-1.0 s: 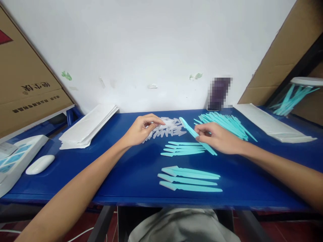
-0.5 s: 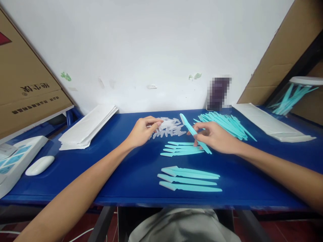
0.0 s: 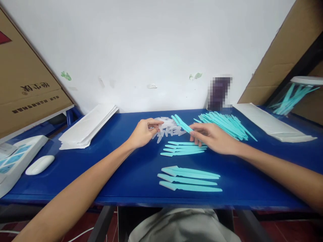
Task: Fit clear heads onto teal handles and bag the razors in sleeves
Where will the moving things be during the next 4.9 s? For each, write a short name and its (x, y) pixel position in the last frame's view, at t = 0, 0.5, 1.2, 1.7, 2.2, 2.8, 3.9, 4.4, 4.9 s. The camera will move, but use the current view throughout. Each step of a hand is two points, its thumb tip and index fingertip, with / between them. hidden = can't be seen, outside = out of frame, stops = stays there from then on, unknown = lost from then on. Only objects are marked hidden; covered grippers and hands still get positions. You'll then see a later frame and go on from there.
pair of teal razor handles: (187, 128) (184, 129) (185, 130) (186, 131) (186, 135) (182, 136) (191, 162) stops
bunch of capped teal razors: (190, 179) (190, 179) (190, 179) (190, 179) (190, 179) (190, 179) (190, 179) (197, 178) (199, 173)
clear razor head: (161, 125) (166, 128) (167, 131) (175, 134) (174, 141) hidden hidden hidden hidden
left hand: (159, 129)/(165, 124) (164, 131)/(165, 132) (175, 133)/(171, 135) (160, 138)/(155, 140) (156, 138)/(157, 139) (170, 135)/(170, 136) (149, 131)/(147, 134) (204, 206)/(207, 184) (202, 188)/(203, 178)
right hand: (189, 133)/(186, 137) (192, 131)/(184, 128) (193, 131)/(185, 127) (194, 129)/(192, 131) (193, 133)/(192, 136) (189, 137)/(187, 139) (193, 155)/(192, 152) (193, 153)/(195, 152) (199, 155)/(200, 154)

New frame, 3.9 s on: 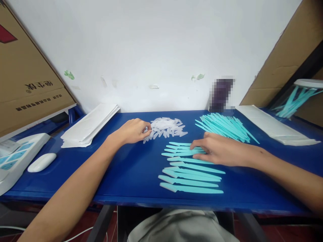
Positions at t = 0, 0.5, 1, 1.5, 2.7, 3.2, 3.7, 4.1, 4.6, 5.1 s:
pair of teal razor handles: (183, 153) (183, 153) (183, 153) (185, 154) (191, 155) (191, 148) (189, 142) (185, 134) (185, 130) (182, 132)
bunch of capped teal razors: (191, 179) (198, 180) (200, 174) (190, 173) stops
clear razor head: hidden hidden hidden hidden (154, 141) (160, 145) (165, 137) (166, 135) (167, 130) (166, 131)
left hand: (150, 131)/(148, 134) (205, 208)/(208, 186) (203, 190)/(204, 180) (146, 129)/(142, 133) (154, 145)/(153, 141) (157, 146)/(157, 146) (161, 139)/(163, 138) (162, 137)/(164, 136) (165, 133)/(166, 131) (167, 134)/(168, 131)
right hand: (194, 156)/(193, 153) (194, 154)/(196, 153) (200, 157)/(202, 155) (197, 158)/(200, 157) (208, 160)/(210, 158) (205, 156)/(215, 152) (202, 147)/(208, 148) (197, 136)/(194, 139) (199, 134)/(188, 130) (197, 136)/(185, 130)

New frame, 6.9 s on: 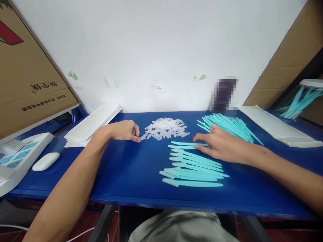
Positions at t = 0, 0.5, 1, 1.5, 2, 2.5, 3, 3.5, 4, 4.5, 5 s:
pair of teal razor handles: (188, 145) (189, 147) (189, 148) (190, 144) (192, 147) (195, 135) (192, 127) (186, 128) stops
clear razor head: (143, 138) (145, 136) (145, 134) (144, 133) (145, 135) (146, 128) (168, 132) (169, 129) stops
left hand: (141, 142)/(137, 139) (143, 139)/(139, 139) (144, 138)/(141, 136) (141, 136)/(139, 137) (144, 137)/(141, 137) (145, 134)/(142, 132) (170, 134)/(164, 133) (170, 132)/(164, 130) stops
right hand: (196, 147)/(195, 145) (193, 149)/(198, 149) (195, 152)/(200, 151) (195, 149)/(199, 149) (200, 152)/(206, 153) (199, 142)/(209, 145) (198, 134)/(204, 140) (197, 131)/(190, 129) (197, 131)/(192, 128) stops

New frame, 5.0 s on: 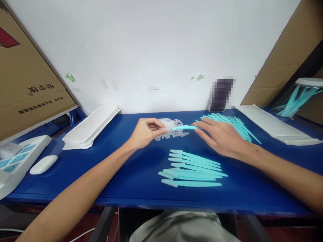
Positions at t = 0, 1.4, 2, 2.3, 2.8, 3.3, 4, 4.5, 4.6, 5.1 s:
pair of teal razor handles: (185, 127) (183, 135) (184, 134) (184, 133) (183, 134) (182, 136) (184, 141) (184, 142) (185, 143) (187, 146)
left hand: (169, 133)/(164, 130) (171, 135)/(173, 133) (171, 134)/(174, 131) (172, 132)/(173, 130) (174, 136)/(177, 132) (173, 137)/(170, 138) (178, 140)/(173, 145) (168, 134)/(168, 132) (159, 125)/(159, 128) (170, 144)/(169, 137)
right hand: (197, 130)/(192, 127) (194, 135)/(188, 137) (193, 135)/(190, 138) (193, 134)/(190, 138) (194, 135)/(189, 138) (192, 141)/(184, 140) (191, 144)/(180, 144) (192, 146)/(189, 147) (193, 146)/(192, 147) (192, 145)/(195, 148)

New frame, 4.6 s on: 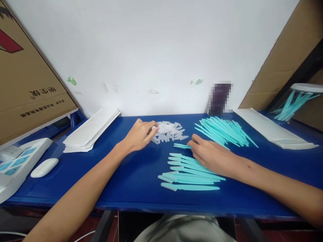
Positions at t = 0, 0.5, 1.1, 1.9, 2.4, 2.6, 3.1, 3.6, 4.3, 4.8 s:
bunch of capped teal razors: (190, 173) (190, 173) (193, 173) (186, 158) (186, 157) (187, 158) (188, 140) (186, 147) (186, 135) (188, 129)
white sleeve: hidden hidden hidden hidden hidden hidden (94, 131) (94, 131) (99, 125) (93, 94)
left hand: (159, 129)/(158, 131) (169, 148)/(169, 140) (182, 195)/(188, 150) (190, 170)/(186, 158) (187, 163)/(190, 156) (186, 164)/(191, 155) (188, 135)/(188, 128) (216, 115)/(205, 134) (116, 119)/(102, 111) (89, 84)/(103, 89)
right hand: (192, 150)/(190, 150) (190, 148)/(194, 152) (191, 169)/(190, 146) (192, 162)/(188, 155) (194, 161)/(189, 156) (193, 162)/(188, 155) (185, 149)/(189, 152) (167, 144)/(178, 150) (169, 144)/(181, 151) (177, 139)/(190, 145)

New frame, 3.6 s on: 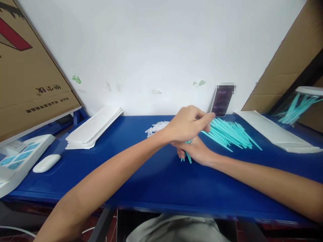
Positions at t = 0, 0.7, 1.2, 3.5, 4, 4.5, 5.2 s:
bunch of capped teal razors: (188, 147) (188, 134) (191, 128) hidden hidden hidden hidden
white sleeve: (97, 126) (101, 123) (97, 91) outside outside (283, 130) (283, 130)
left hand: (220, 114)/(208, 134) (117, 118)/(105, 110) (94, 81)/(107, 87) (235, 146)/(273, 147) (281, 200)/(309, 226) (142, 111)/(144, 118) (144, 121)/(140, 128)
right hand: (169, 142)/(180, 149) (171, 143)/(182, 150) (179, 139)/(192, 145) unknown

